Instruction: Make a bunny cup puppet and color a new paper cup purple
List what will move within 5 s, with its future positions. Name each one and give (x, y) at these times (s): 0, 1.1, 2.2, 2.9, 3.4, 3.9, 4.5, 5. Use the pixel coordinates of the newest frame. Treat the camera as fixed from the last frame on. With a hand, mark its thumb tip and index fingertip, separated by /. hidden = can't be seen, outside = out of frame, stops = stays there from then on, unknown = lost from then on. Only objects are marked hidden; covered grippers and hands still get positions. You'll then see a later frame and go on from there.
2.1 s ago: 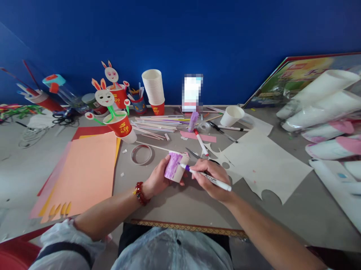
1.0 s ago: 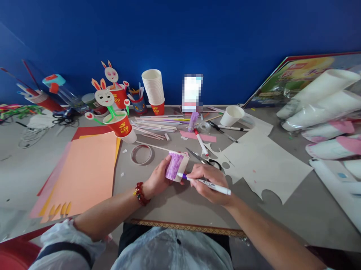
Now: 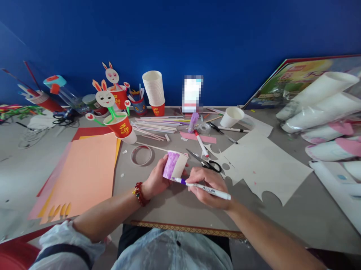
purple acrylic marker with white barrel: (202, 188) (206, 182) (205, 178) (202, 191) (206, 180) (201, 188) (203, 185) (210, 171)
right hand: (190, 186)/(187, 187) (195, 178)/(191, 180) (194, 180)/(188, 181) (192, 186)/(189, 189) (194, 179)/(192, 180) (191, 185)/(188, 187) (194, 179)/(191, 180) (198, 171)/(195, 170)

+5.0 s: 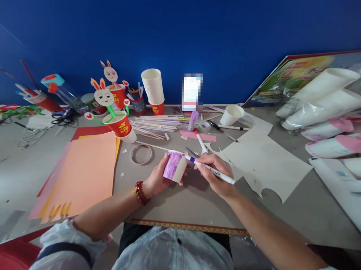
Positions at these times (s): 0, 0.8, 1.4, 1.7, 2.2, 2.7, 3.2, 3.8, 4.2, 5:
purple acrylic marker with white barrel: (210, 170) (205, 181) (206, 180) (206, 184) (205, 184) (201, 189) (201, 186) (203, 178) (202, 187) (204, 180)
right hand: (198, 170)/(195, 169) (195, 177)/(192, 178) (193, 181)/(190, 182) (194, 183)/(190, 184) (194, 182)/(192, 181) (190, 187)/(184, 189) (191, 182)/(185, 185) (192, 179)/(186, 182) (191, 181)/(186, 187) (194, 179)/(187, 181)

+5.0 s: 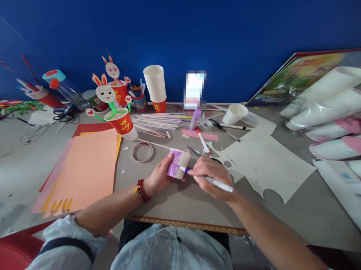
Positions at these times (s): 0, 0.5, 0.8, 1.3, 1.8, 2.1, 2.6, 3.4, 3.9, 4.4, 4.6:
purple acrylic marker with white barrel: (206, 178) (206, 179) (209, 172) (209, 170) (206, 179) (207, 174) (207, 174) (208, 172) (205, 181) (209, 169) (205, 184)
right hand: (195, 177)/(189, 180) (197, 177)/(190, 178) (199, 171)/(193, 171) (199, 169)/(193, 168) (196, 174)/(192, 175) (197, 172)/(192, 172) (198, 170)/(193, 171) (197, 171)/(192, 172) (197, 174)/(191, 174) (199, 169)/(194, 170) (195, 177)/(190, 180)

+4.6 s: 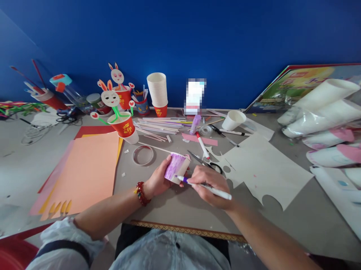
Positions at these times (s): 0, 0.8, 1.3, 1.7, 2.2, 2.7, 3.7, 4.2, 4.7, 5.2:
purple acrylic marker with white barrel: (205, 187) (204, 190) (208, 188) (210, 172) (204, 185) (210, 174) (200, 192) (204, 184) (197, 193) (202, 186)
right hand: (195, 180)/(190, 183) (194, 184)/(189, 187) (196, 184)/(191, 187) (200, 171)/(195, 171) (197, 176)/(192, 177) (198, 173)/(194, 172) (190, 184)/(184, 187) (191, 181)/(187, 181) (190, 186)/(184, 188) (191, 182)/(185, 183)

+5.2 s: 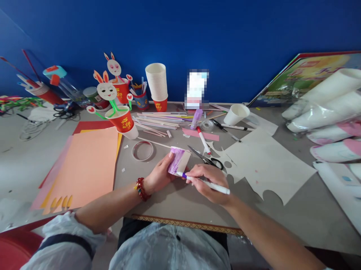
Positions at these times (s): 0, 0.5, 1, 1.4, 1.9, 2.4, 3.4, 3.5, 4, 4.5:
purple acrylic marker with white barrel: (204, 182) (207, 174) (209, 172) (203, 179) (211, 170) (205, 179) (202, 186) (206, 181) (203, 187) (203, 185)
right hand: (192, 178)/(186, 179) (196, 169)/(191, 169) (198, 167)/(192, 167) (195, 171)/(190, 171) (199, 167)/(194, 166) (196, 172)/(191, 172) (193, 176)/(189, 178) (194, 175)/(189, 177) (193, 179)/(188, 181) (192, 179)/(188, 181)

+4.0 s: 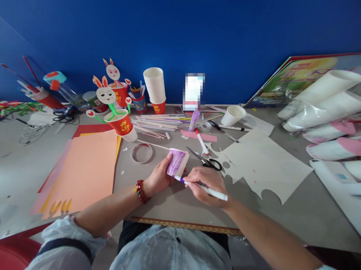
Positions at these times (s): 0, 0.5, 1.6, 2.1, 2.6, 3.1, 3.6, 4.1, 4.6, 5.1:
purple acrylic marker with white barrel: (201, 187) (201, 185) (201, 187) (209, 169) (203, 179) (205, 178) (200, 190) (206, 185) (198, 195) (206, 188)
right hand: (191, 179)/(186, 182) (191, 180)/(186, 182) (192, 177)/(188, 179) (197, 167)/(193, 166) (194, 172)/(190, 172) (193, 174)/(189, 176) (190, 182)/(186, 185) (192, 180)/(187, 182) (190, 185)/(185, 189) (192, 183)/(186, 185)

